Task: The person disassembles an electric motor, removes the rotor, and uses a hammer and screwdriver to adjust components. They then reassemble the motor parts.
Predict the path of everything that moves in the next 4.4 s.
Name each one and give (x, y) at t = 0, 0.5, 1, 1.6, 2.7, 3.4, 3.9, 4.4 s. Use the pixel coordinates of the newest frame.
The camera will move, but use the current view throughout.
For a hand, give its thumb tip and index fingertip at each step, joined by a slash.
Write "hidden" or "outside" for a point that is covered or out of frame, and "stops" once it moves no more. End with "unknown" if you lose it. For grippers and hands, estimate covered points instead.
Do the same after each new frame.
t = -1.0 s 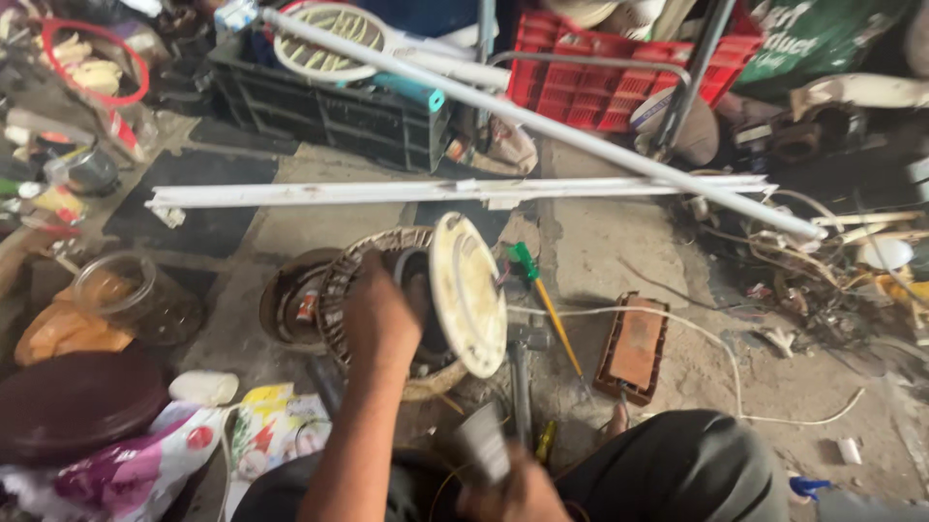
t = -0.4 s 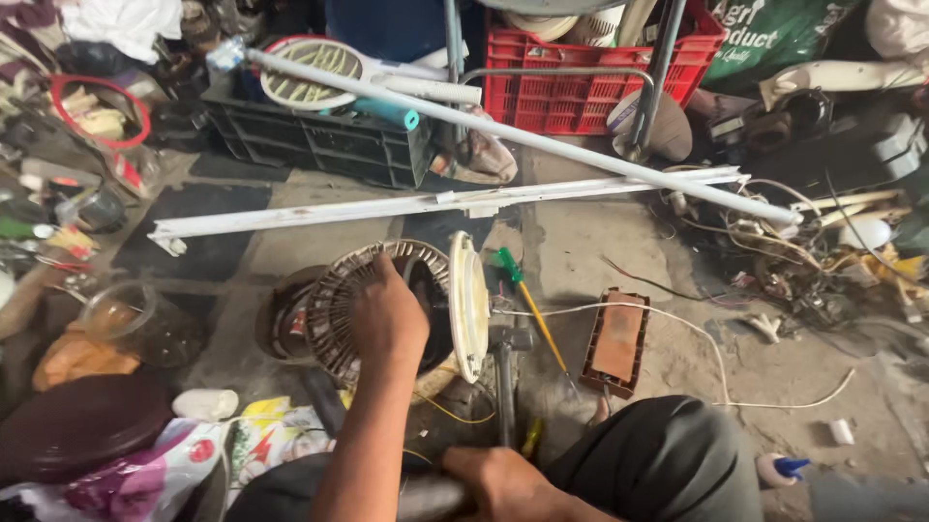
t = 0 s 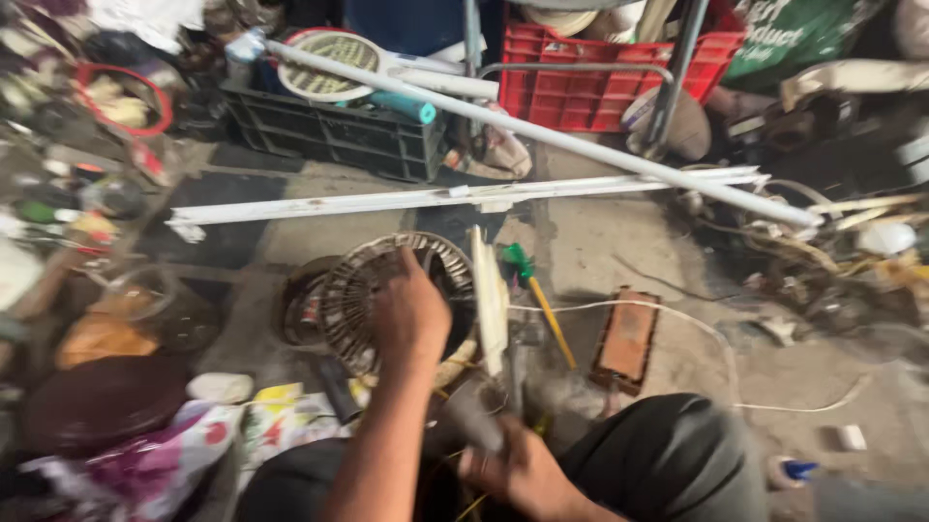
motor stator with copper windings and silver ring: (444, 307) (461, 304) (435, 295) (401, 309) (394, 309) (389, 311) (394, 308) (400, 300)
round cream motor end cover: (489, 302) (508, 346) (542, 346) stops
short dark metal cylinder: (476, 421) (575, 245) (622, 210) (601, 286) (587, 277) (575, 291) stops
left hand: (426, 282)/(409, 254) (473, 287)/(471, 266) (437, 283)/(414, 254) (356, 273)/(360, 276) (379, 312)/(344, 288) (388, 299)/(370, 298) (393, 288)/(375, 287) (360, 293)/(349, 276)
right hand: (483, 450)/(500, 423) (592, 224)/(589, 201) (620, 245)/(639, 231) (606, 303)/(621, 308) (586, 287)/(604, 261) (588, 321)/(596, 313) (582, 378)/(570, 355) (581, 365)/(573, 355)

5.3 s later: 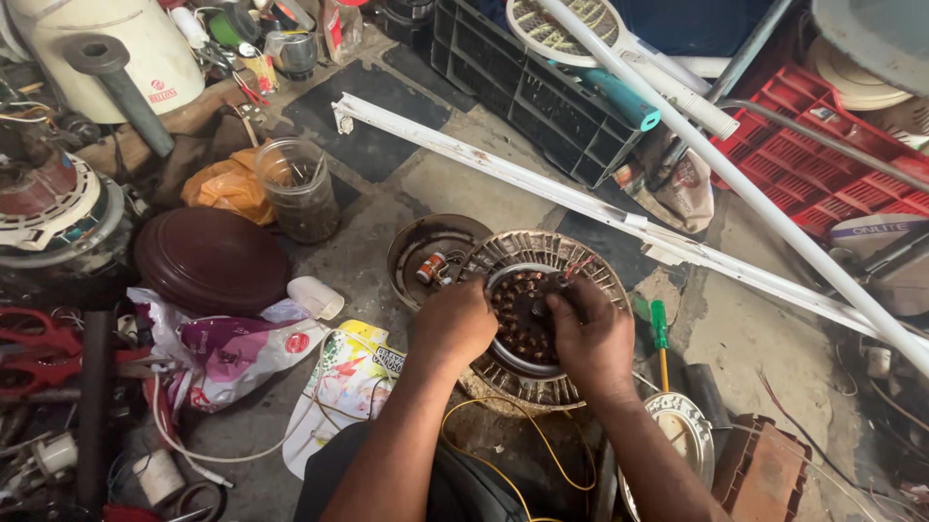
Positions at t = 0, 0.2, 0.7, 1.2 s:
left hand: (481, 304)/(481, 296) (483, 305)/(484, 293) (488, 302)/(486, 284) (528, 285)/(527, 279)
right hand: (555, 301)/(566, 280) (549, 302)/(562, 282) (570, 317)/(584, 283) (674, 431)/(682, 413)

